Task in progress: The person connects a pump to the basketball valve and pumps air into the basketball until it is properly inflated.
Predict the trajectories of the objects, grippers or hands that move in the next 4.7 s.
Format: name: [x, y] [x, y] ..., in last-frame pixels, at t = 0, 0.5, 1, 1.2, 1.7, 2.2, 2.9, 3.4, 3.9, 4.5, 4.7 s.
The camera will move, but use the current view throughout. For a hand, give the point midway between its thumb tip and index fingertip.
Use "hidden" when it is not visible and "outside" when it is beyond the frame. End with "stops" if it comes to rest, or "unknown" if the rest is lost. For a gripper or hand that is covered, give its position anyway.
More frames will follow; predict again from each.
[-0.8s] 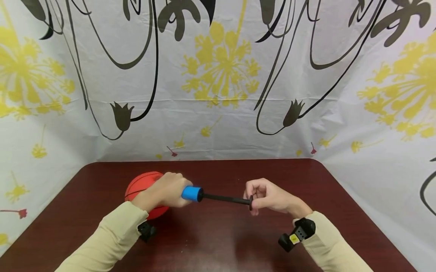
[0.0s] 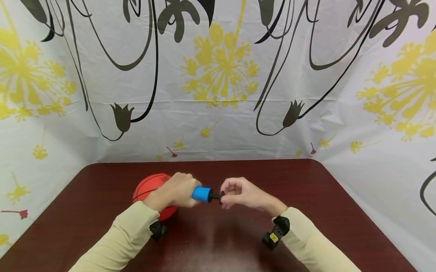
small red basketball: [155, 196] [155, 195] [158, 195] [159, 194] [170, 191] [179, 172] [180, 171] [185, 173] [190, 178] [190, 173] [189, 169]
blue hand pump: [194, 193] [197, 195] [202, 199] [202, 198] [206, 193] [212, 180] [216, 189] [220, 201] [221, 205] [224, 204] [222, 200]
left hand: [201, 198] [201, 199] [203, 201] [204, 201] [205, 189] [179, 170] [184, 170] [190, 173] [195, 177] [198, 175] [196, 172]
right hand: [226, 197] [214, 197] [211, 200] [212, 199] [218, 193] [226, 183] [230, 193] [223, 191] [213, 198] [216, 195] [215, 192]

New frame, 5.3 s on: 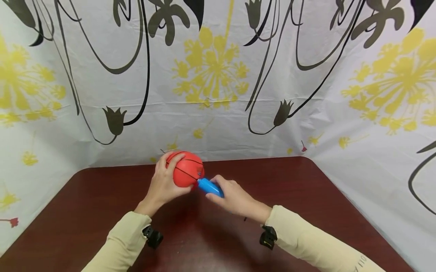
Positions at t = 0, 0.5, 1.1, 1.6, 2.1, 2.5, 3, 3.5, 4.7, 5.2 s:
small red basketball: [185, 170] [185, 174] [195, 179] [200, 180] [178, 177] [182, 181] [184, 184] [185, 185] [189, 184] [185, 189]
blue hand pump: [218, 193] [217, 202] [225, 208] [228, 210] [245, 223] [231, 195] [219, 193] [221, 200] stops
left hand: [192, 170] [191, 173] [199, 176] [205, 176] [185, 170] [187, 176] [191, 181] [193, 183] [197, 179] [192, 185]
right hand: [212, 191] [211, 195] [219, 201] [224, 201] [236, 212] [231, 185] [221, 184] [222, 192] stops

